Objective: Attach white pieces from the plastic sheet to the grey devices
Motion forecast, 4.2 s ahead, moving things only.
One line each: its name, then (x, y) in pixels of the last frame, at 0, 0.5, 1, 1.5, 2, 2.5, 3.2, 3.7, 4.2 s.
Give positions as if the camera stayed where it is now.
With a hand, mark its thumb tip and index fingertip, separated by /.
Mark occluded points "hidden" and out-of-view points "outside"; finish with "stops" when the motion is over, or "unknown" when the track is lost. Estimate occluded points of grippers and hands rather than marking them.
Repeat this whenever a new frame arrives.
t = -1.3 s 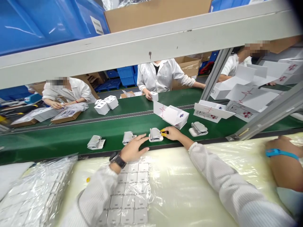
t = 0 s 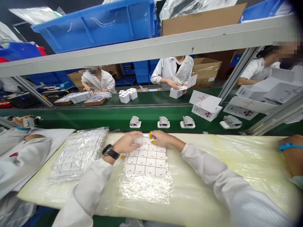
small white square piece: hidden (161, 139) (180, 135) (187, 122) (191, 122) hidden hidden hidden hidden
small white square piece: hidden hidden hidden hidden hidden hidden (163, 141) (159, 141) (190, 138)
left hand: (138, 143)/(141, 134) (155, 144)/(157, 136) (176, 138)/(178, 139) (180, 128)/(184, 120) (184, 127)/(189, 120) (188, 127)/(193, 120) (147, 138)/(153, 136) (149, 144)/(153, 139) (186, 140)/(187, 140)
right hand: (153, 143)/(152, 140) (163, 139)/(164, 138) (184, 140)/(181, 134) (189, 125)/(190, 124) (192, 125)/(193, 124) (197, 124)/(197, 125) (170, 146)/(168, 143) (163, 142)/(164, 141) (189, 139)/(187, 136)

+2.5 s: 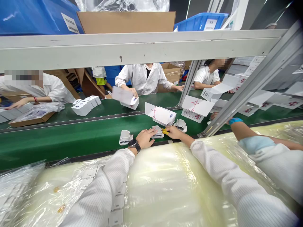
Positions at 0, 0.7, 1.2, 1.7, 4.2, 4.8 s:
small white square piece: hidden (120, 170) (116, 171) (148, 163) hidden hidden
left hand: (153, 141)/(157, 131) (99, 171)/(107, 165) (104, 176)/(110, 168) (143, 168)/(145, 165) (129, 194)/(138, 188) (127, 196)/(132, 185)
right hand: (162, 134)/(163, 134) (129, 174)/(127, 171) (120, 172)/(123, 169) (146, 165)/(146, 159) (125, 193)/(129, 184) (120, 193)/(124, 189)

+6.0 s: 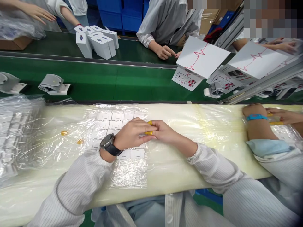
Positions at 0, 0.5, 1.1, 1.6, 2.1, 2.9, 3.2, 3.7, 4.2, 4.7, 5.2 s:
small white square piece: hidden hidden hidden hidden hidden hidden hidden hidden (128, 114) (152, 91) (152, 89)
grey device with cuff: (53, 84) (53, 84) (53, 84) (53, 84) (53, 84) (53, 84) (53, 84) (53, 84) (53, 84) (53, 84) (153, 80)
left hand: (155, 139)/(159, 131) (154, 139)/(159, 128) (150, 134)/(155, 127) (155, 140)/(161, 130) (161, 142)/(165, 135) (145, 149)/(150, 133) (103, 118)/(110, 111) (105, 119)/(111, 112) (105, 119)/(110, 113) (109, 113)/(113, 106) (146, 84)/(144, 79)
right hand: (145, 135)/(147, 133) (148, 134)/(148, 133) (150, 129)/(145, 130) (147, 137)/(146, 134) (146, 141)/(147, 137) (134, 143)/(132, 139) (117, 119)/(112, 114) (127, 117)/(127, 116) (131, 121)/(131, 112) (154, 94)/(155, 89) (154, 95)/(154, 89)

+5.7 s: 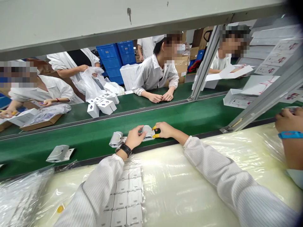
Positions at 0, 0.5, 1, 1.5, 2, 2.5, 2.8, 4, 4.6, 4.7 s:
grey device with cuff: (147, 132) (155, 132) (162, 129) (168, 128) (235, 116) stops
grey device with cuff: (117, 139) (117, 139) (117, 139) (117, 139) (117, 139) (117, 139) (117, 139) (172, 127) (175, 126) (175, 125)
left hand: (146, 132)/(144, 127) (153, 131)/(151, 125) (160, 130)/(157, 124) (165, 129)/(163, 123) (164, 130)/(162, 123) (119, 183)/(127, 171) (118, 185)/(127, 176) (177, 137)/(176, 119) (178, 133)/(179, 120) (178, 133)/(179, 120)
right hand: (153, 138)/(153, 132) (160, 132)/(158, 130) (167, 135)/(166, 130) (171, 134)/(170, 131) (182, 122)/(182, 119) (134, 179)/(131, 176) (135, 186)/(131, 183) (183, 133)/(185, 129) (182, 132)/(181, 126) (182, 132)/(181, 125)

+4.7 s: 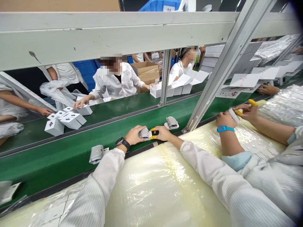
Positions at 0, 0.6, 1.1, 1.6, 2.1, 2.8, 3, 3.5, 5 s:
small white square piece: hidden hidden hidden hidden hidden (111, 182) (138, 164) (160, 133) hidden
grey device with cuff: (144, 133) (146, 135) (150, 139) (150, 139) (150, 139) (150, 139) (150, 139) (150, 139) hidden
left hand: (146, 140)/(147, 127) (149, 143)/(148, 129) (145, 139)/(143, 126) (74, 206)/(85, 196) (66, 215)/(79, 205) (105, 190)/(109, 188) (132, 170)/(134, 171) (154, 141)/(150, 129) (112, 167)/(115, 164)
right hand: (151, 138)/(151, 132) (153, 135)/(151, 135) (160, 127)/(161, 123) (98, 199)/(93, 197) (84, 216)/(79, 209) (115, 187)/(118, 181) (139, 171)/(140, 160) (161, 139)/(160, 132) (152, 159)/(151, 158)

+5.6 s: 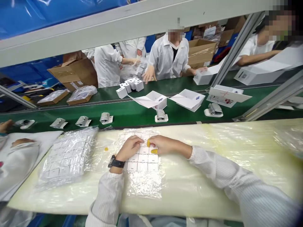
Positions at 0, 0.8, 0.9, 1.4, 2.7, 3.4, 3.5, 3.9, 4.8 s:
small white square piece: hidden (160, 138) (169, 137) (196, 129) hidden hidden hidden hidden hidden
left hand: (138, 144)/(144, 143) (152, 144)/(154, 138) (162, 142)/(164, 138) (191, 132)/(195, 133) (199, 117)/(197, 108) (139, 139)/(140, 130) (137, 143)/(140, 135) (142, 145)/(146, 134) (136, 142)/(144, 135)
right hand: (154, 152)/(150, 149) (165, 143)/(165, 139) (172, 141)/(172, 136) (199, 135)/(192, 128) (203, 112)/(202, 109) (156, 127)/(152, 123) (154, 128)/(151, 125) (151, 140)/(149, 137) (144, 153)/(142, 150)

